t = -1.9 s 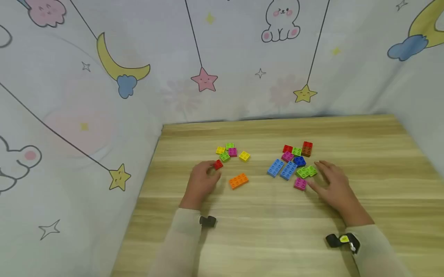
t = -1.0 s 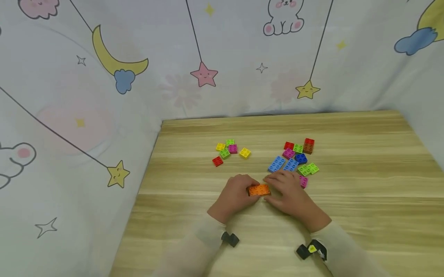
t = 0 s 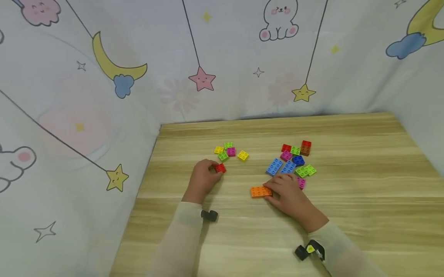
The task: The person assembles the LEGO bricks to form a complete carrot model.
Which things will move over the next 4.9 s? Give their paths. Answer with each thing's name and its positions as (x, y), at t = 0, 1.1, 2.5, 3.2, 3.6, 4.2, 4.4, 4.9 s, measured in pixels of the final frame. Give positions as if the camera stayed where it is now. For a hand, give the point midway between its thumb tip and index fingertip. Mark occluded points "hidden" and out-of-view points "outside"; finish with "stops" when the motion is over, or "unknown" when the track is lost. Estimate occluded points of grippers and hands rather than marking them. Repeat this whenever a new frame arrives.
small red brick: (221, 168) (263, 201) hidden hidden hidden hidden hidden hidden
left hand: (217, 169) (254, 192) (252, 197) stops
right hand: (259, 191) (264, 193) (261, 197) (262, 197) (262, 195) (278, 172) (280, 171) (282, 174)

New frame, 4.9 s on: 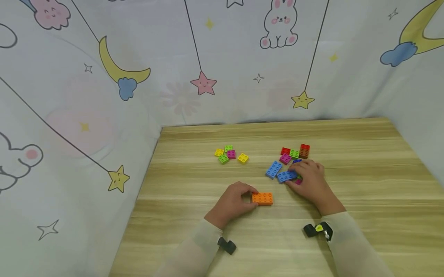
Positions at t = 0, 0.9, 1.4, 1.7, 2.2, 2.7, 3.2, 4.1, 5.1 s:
long light blue brick: (287, 176) (283, 180) (275, 194) stops
right hand: (281, 176) (279, 181) (272, 195) (270, 196) (268, 199) (269, 199) (268, 199) (263, 200) (264, 200)

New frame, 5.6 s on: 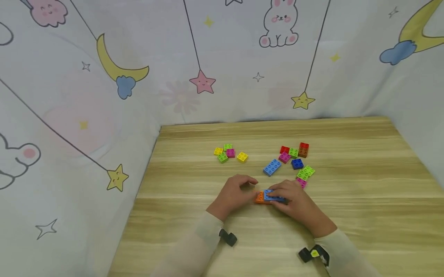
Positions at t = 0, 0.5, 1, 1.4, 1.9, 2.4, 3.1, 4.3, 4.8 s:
long light blue brick: (272, 167) (273, 167) (275, 166) (272, 166) (259, 177) (254, 193) stops
left hand: (254, 186) (264, 169) (268, 169) (262, 168) (250, 178) (244, 193) (256, 196) stops

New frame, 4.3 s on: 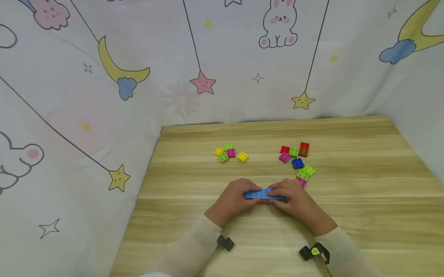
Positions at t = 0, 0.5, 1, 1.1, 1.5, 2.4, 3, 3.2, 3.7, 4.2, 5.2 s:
small lime green brick: (303, 175) (303, 175) (303, 175) (303, 175) (303, 176) (304, 177) (304, 178) (306, 175) (282, 188) (279, 190) (278, 190)
right hand: (264, 198) (264, 198) (264, 197) (264, 197) (274, 187) (299, 175) (298, 177) (298, 177) (277, 189) (274, 189) (271, 188)

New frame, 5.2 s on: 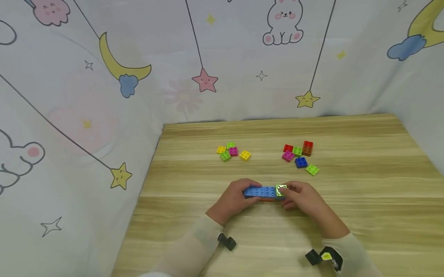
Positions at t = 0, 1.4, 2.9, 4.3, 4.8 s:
small lime green brick: (225, 156) (225, 156) (225, 156) (247, 186) (248, 186)
left hand: (257, 192) (257, 191) (224, 154) (246, 186) (244, 179)

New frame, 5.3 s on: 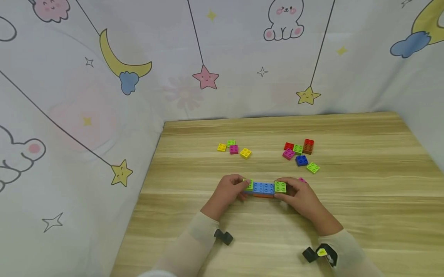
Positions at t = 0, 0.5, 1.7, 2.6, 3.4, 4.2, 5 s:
small magenta brick: (234, 149) (234, 149) (234, 149) (234, 151) (245, 158) (261, 185) (259, 185)
left hand: (245, 182) (245, 183) (229, 150) (231, 151) (241, 158) (257, 186) (255, 185)

